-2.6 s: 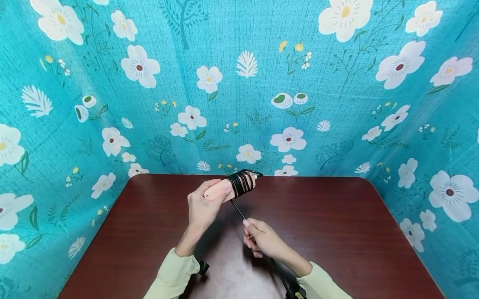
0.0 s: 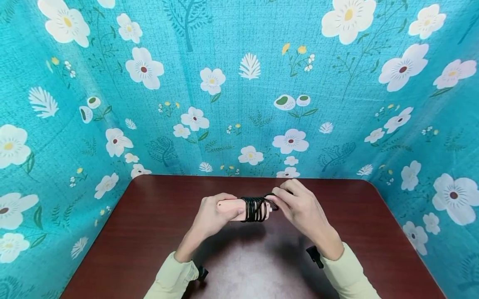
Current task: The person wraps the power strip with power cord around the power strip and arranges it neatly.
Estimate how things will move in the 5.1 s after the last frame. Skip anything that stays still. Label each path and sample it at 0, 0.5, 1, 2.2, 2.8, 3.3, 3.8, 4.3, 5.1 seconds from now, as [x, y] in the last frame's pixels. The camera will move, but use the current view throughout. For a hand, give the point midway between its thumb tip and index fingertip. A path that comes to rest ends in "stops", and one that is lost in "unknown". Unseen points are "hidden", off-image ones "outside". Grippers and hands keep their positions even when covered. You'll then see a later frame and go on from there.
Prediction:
pink power strip with black cord: [245, 209] [257, 230] [262, 238] [260, 229] [259, 225] [256, 216] [256, 207] [255, 200] [249, 192]
left hand: [245, 205] [255, 223] [261, 231] [256, 220] [254, 215] [251, 208] [250, 200] [250, 194] [245, 186]

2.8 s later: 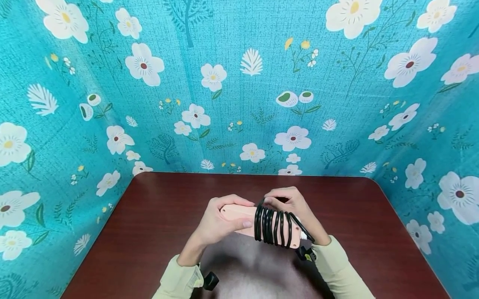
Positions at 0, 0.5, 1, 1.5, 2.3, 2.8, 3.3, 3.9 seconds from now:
pink power strip with black cord: [260, 224] [258, 215] [257, 205] [257, 199] [251, 190] [240, 183] [233, 181] [235, 184]
left hand: [256, 214] [253, 206] [252, 199] [251, 193] [247, 185] [237, 179] [230, 177] [233, 181]

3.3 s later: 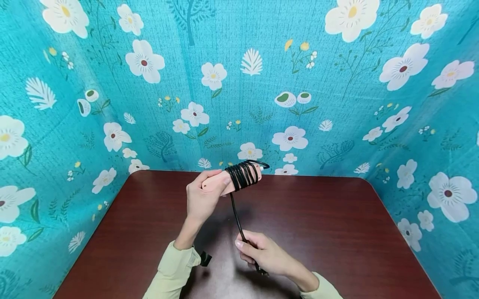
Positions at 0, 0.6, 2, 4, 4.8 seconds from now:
pink power strip with black cord: [233, 179] [234, 182] [253, 222] [255, 205] [252, 203]
left hand: [229, 175] [232, 180] [253, 217] [251, 199] [247, 198]
right hand: [242, 251] [268, 235] [275, 210] [255, 221] [245, 222]

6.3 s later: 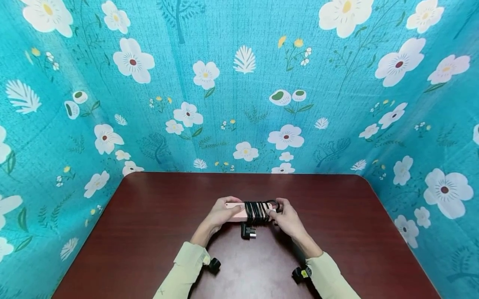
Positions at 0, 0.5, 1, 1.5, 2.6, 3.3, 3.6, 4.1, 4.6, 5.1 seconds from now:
right hand: [277, 205] [276, 207] [273, 206] [273, 208] [274, 197] [276, 200] [276, 202] [271, 215] [266, 233] [265, 217]

